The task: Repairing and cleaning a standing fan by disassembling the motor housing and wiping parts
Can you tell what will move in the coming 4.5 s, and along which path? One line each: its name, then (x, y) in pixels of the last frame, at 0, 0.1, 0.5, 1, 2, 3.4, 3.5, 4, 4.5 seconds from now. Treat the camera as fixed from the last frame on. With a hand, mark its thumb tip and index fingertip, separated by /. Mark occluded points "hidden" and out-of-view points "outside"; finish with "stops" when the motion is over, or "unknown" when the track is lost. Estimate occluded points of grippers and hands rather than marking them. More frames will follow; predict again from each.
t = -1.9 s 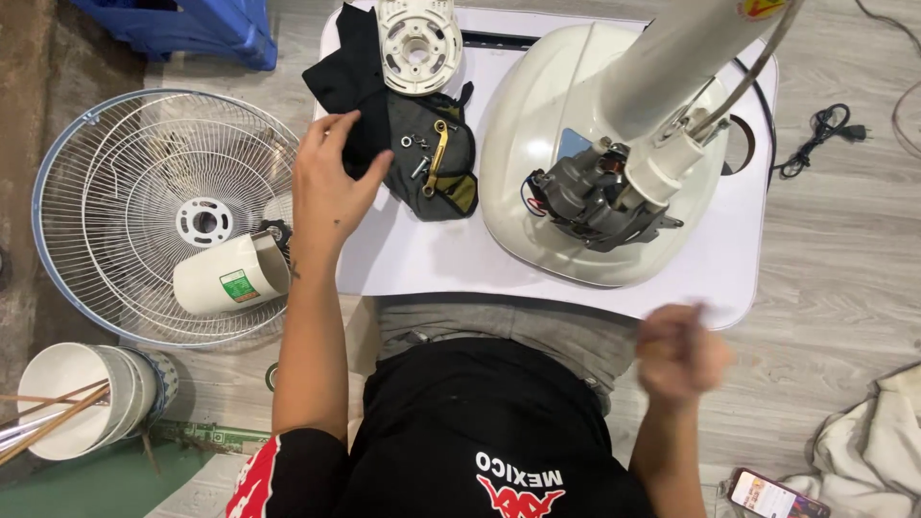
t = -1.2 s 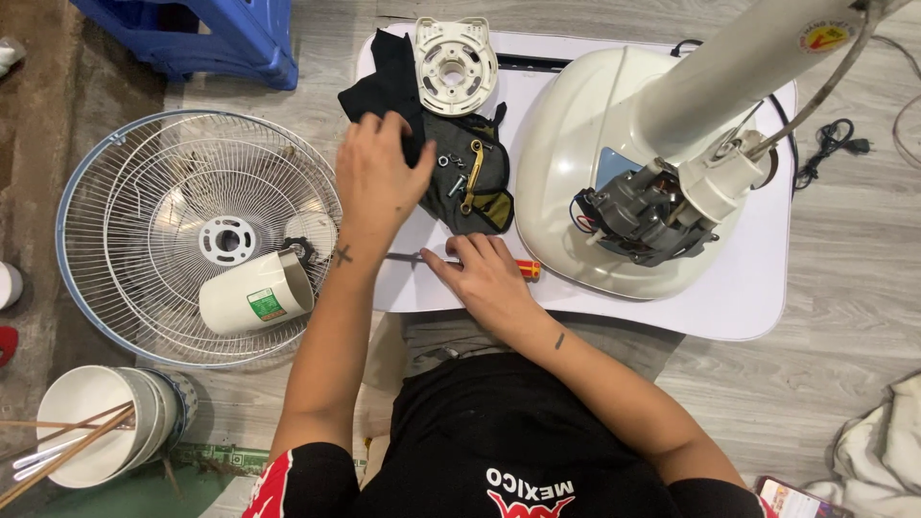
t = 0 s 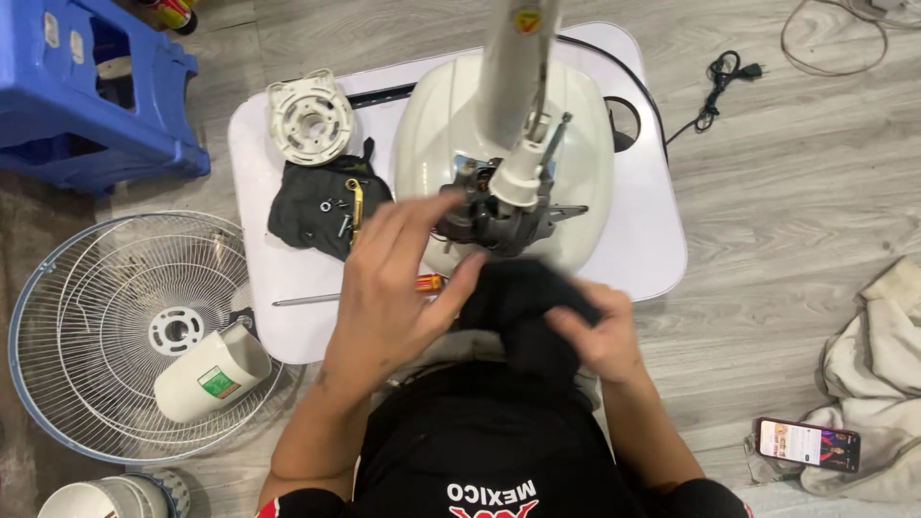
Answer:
black cloth: (525, 309) (580, 284) (696, 237) (565, 127) (552, 146) (560, 191) (566, 186) (552, 180) (552, 180)
white plastic fan neck joint: (521, 170) (521, 170) (512, 159) (491, 154) (489, 162) (513, 175) stops
grey metal fan motor: (497, 216) (497, 216) (507, 222) (495, 232) (497, 234) (507, 238) (506, 240) stops
left hand: (490, 262)/(468, 194) (526, 228)/(481, 146) (516, 196)/(506, 149) (495, 173)/(503, 160) (496, 180)/(505, 156) (540, 227)/(509, 137) (534, 230)/(506, 142) (490, 233)/(507, 141) (485, 234)/(516, 146)
right hand: (547, 321)/(553, 318) (608, 279)/(608, 278) (695, 257)/(702, 238) (540, 186)/(520, 156) (539, 197)/(516, 173) (571, 239)/(570, 180) (576, 242)/(576, 179) (539, 268)/(518, 214) (536, 252)/(514, 215)

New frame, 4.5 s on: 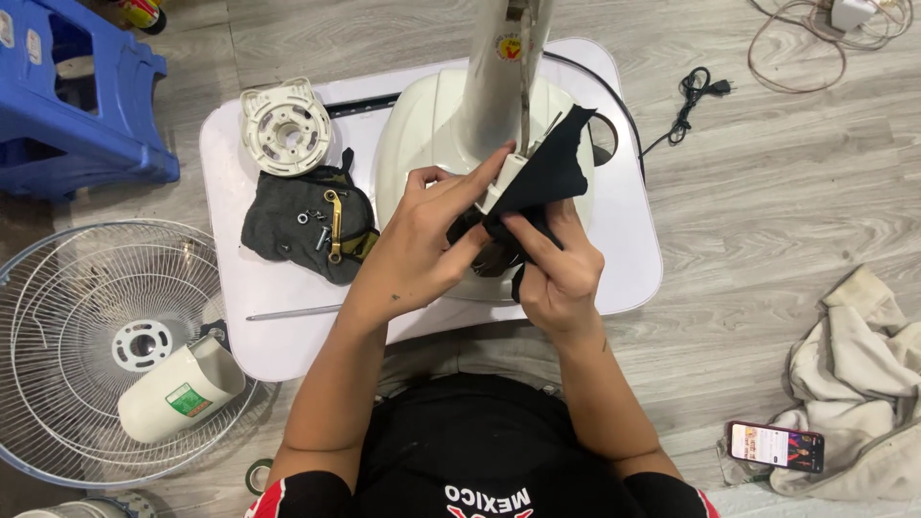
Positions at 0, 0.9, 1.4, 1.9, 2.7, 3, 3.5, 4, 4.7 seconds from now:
black cloth: (544, 184) (547, 188) (558, 214) (560, 214) (532, 179) (510, 189) (521, 223) (535, 236) (524, 228)
white plastic fan neck joint: (504, 181) (506, 184) (529, 172) (520, 180) (497, 173) (492, 158) (492, 167) (493, 174) (496, 165)
grey metal fan motor: (489, 245) (494, 243) (492, 236) (477, 241) (476, 240) (468, 240) (471, 251) (474, 254) (484, 252)
left hand: (476, 236)/(509, 149) (498, 235)/(486, 132) (496, 225)/(505, 132) (511, 232)/(515, 106) (483, 188)/(503, 135) (488, 205)/(492, 128) (499, 204)/(501, 122) (477, 203)/(493, 144) (504, 187)/(494, 101)
right hand: (525, 254)/(504, 217) (539, 262)/(513, 218) (561, 265)/(537, 214) (566, 239)/(556, 176) (529, 233)/(531, 180) (480, 270)/(506, 189) (521, 219)/(532, 162) (608, 218)/(609, 210) (563, 223)/(561, 219)

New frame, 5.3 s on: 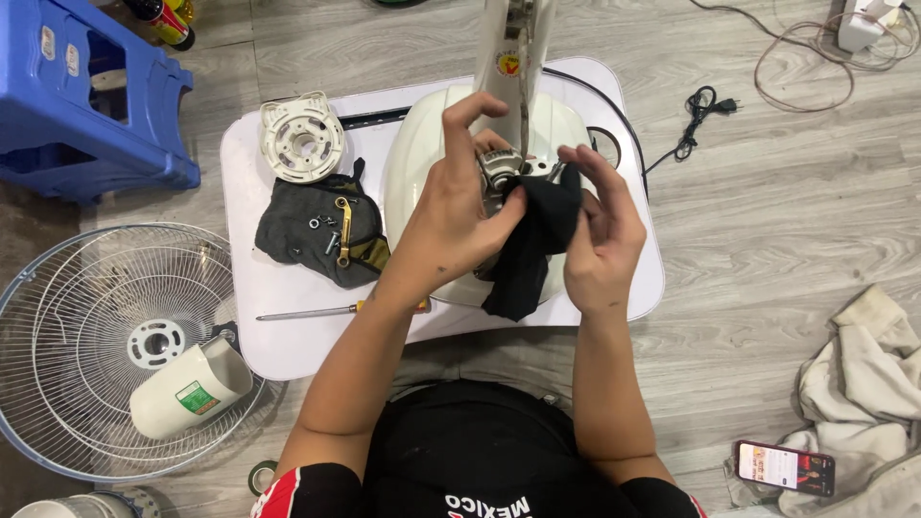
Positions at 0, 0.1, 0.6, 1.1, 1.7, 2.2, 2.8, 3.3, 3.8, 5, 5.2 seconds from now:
black cloth: (534, 233) (529, 233) (499, 229) (501, 246) (661, 200) (568, 172) (521, 177) (529, 179) (536, 187) (581, 203) (571, 232)
white plastic fan neck joint: (507, 173) (510, 170) (501, 161) (500, 173) (500, 188) (504, 182) (485, 178) (487, 177) (491, 179) (517, 177) (533, 184)
grey metal fan motor: (489, 259) (487, 255) (477, 252) (467, 249) (492, 245) (496, 247) (493, 249) (496, 249) (494, 253) (505, 247) (512, 250)
left hand: (512, 195)/(493, 105) (494, 207)/(480, 97) (448, 191)/(458, 120) (487, 205)/(452, 128) (497, 220)/(476, 149) (500, 202)/(492, 144) (494, 199)/(495, 142) (496, 199)/(494, 143) (497, 195)/(495, 143) (522, 205)/(521, 147) (548, 207)/(547, 145)
right hand: (571, 206)/(582, 152) (556, 214)/(559, 155) (529, 218)/(539, 157) (471, 280)/(508, 199) (715, 206)/(730, 171) (557, 157)/(548, 134) (532, 199)/(503, 156) (550, 200)/(514, 159) (539, 180)/(513, 161) (603, 193)/(623, 173) (573, 204)/(596, 194)

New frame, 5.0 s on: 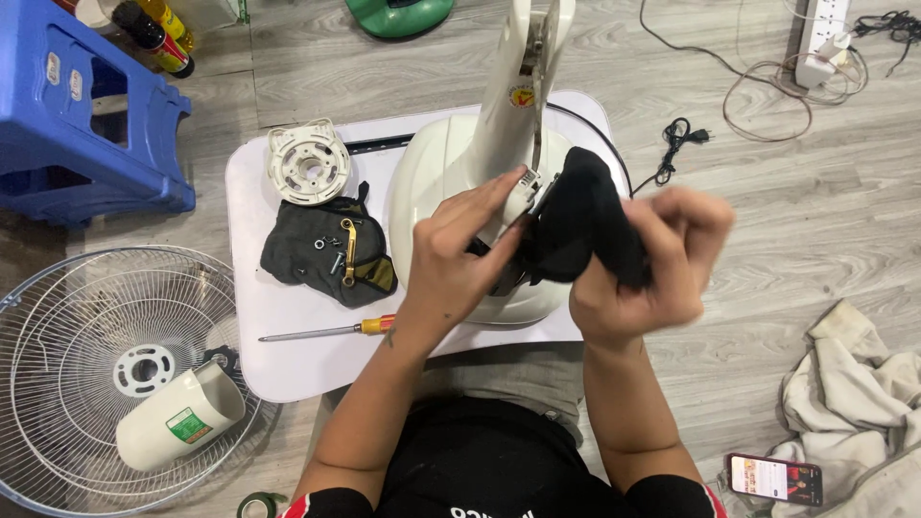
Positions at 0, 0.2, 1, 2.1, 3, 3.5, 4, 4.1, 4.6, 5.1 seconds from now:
black cloth: (583, 219) (572, 247) (556, 244) (548, 251) (561, 289) (563, 245) (538, 227) (538, 228) (593, 247) (577, 256)
white plastic fan neck joint: (521, 197) (536, 204) (524, 216) (522, 218) (516, 214) (512, 221) (510, 208) (510, 207) (506, 220) (499, 217)
grey metal fan motor: (511, 262) (518, 265) (520, 278) (515, 282) (514, 281) (513, 280) (517, 276) (513, 275) stops
left hand: (526, 223)/(525, 170) (549, 225)/(549, 169) (552, 237)/(552, 178) (549, 238)/(556, 182) (541, 228)/(535, 175) (534, 230)/(526, 177) (519, 225)/(517, 174) (517, 224)/(517, 172) (526, 249)/(511, 164) (508, 236)/(511, 174)
right hand: (602, 209)/(619, 191) (573, 221)/(594, 211) (551, 236)/(556, 199) (562, 256)/(555, 205) (611, 284)/(605, 245) (595, 219)/(589, 188) (534, 218)/(529, 191) (534, 225)/(527, 204) (664, 220)/(653, 233) (648, 233)/(634, 242)

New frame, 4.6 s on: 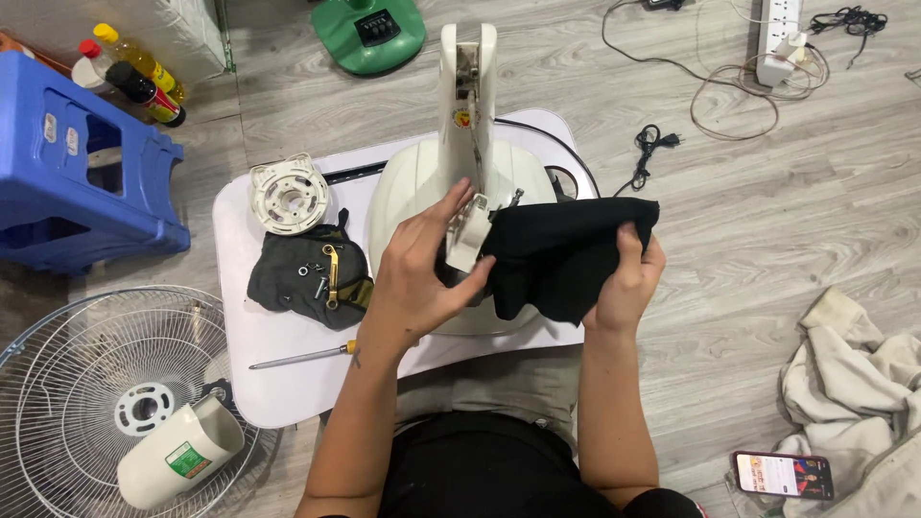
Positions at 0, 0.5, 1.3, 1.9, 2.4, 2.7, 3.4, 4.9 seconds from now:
black cloth: (564, 255) (553, 265) (547, 258) (537, 267) (576, 249) (605, 213) (539, 247) (533, 240)
white plastic fan neck joint: (469, 233) (464, 231) (481, 213) (472, 177) (462, 161) (467, 157) (474, 139) (480, 152)
left hand: (493, 259)/(467, 180) (474, 248)/(471, 190) (517, 238)/(460, 150) (471, 175)/(416, 80) (450, 151)/(414, 68) (447, 137)/(434, 67) (453, 117)/(409, 49) (514, 190)/(459, 105)
right hand: (628, 223)/(618, 237) (618, 237)/(605, 247) (605, 233)/(597, 240) (591, 239)/(588, 244) (634, 240)/(620, 220) (666, 222)/(668, 191) (561, 210)/(554, 203) (536, 224)/(555, 195)

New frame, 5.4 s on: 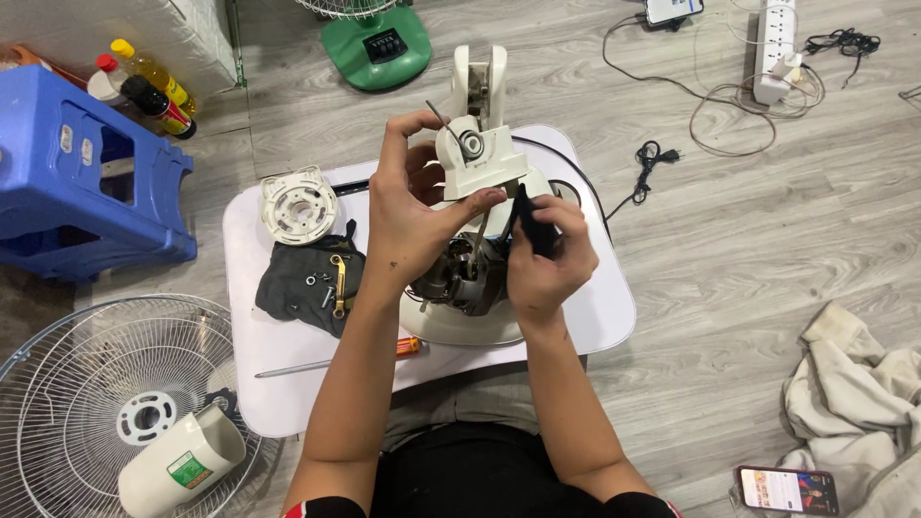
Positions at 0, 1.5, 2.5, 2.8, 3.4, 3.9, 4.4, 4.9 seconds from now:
black cloth: (532, 230) (515, 232) (506, 241) (508, 237) (513, 240) (516, 249) stops
left hand: (507, 203)/(444, 125) (505, 209)/(451, 132) (510, 201)/(449, 129) (514, 201)/(452, 129) (519, 186)/(463, 132) (511, 182)/(447, 133) (521, 190)/(463, 119) (522, 180)/(462, 112)
right hand: (516, 217)/(538, 212) (490, 214)/(505, 210) (485, 217)/(484, 222) (499, 201)/(481, 215) (490, 205)/(488, 211) (485, 218)/(483, 219) (484, 228)/(481, 228) (477, 223)/(475, 229)

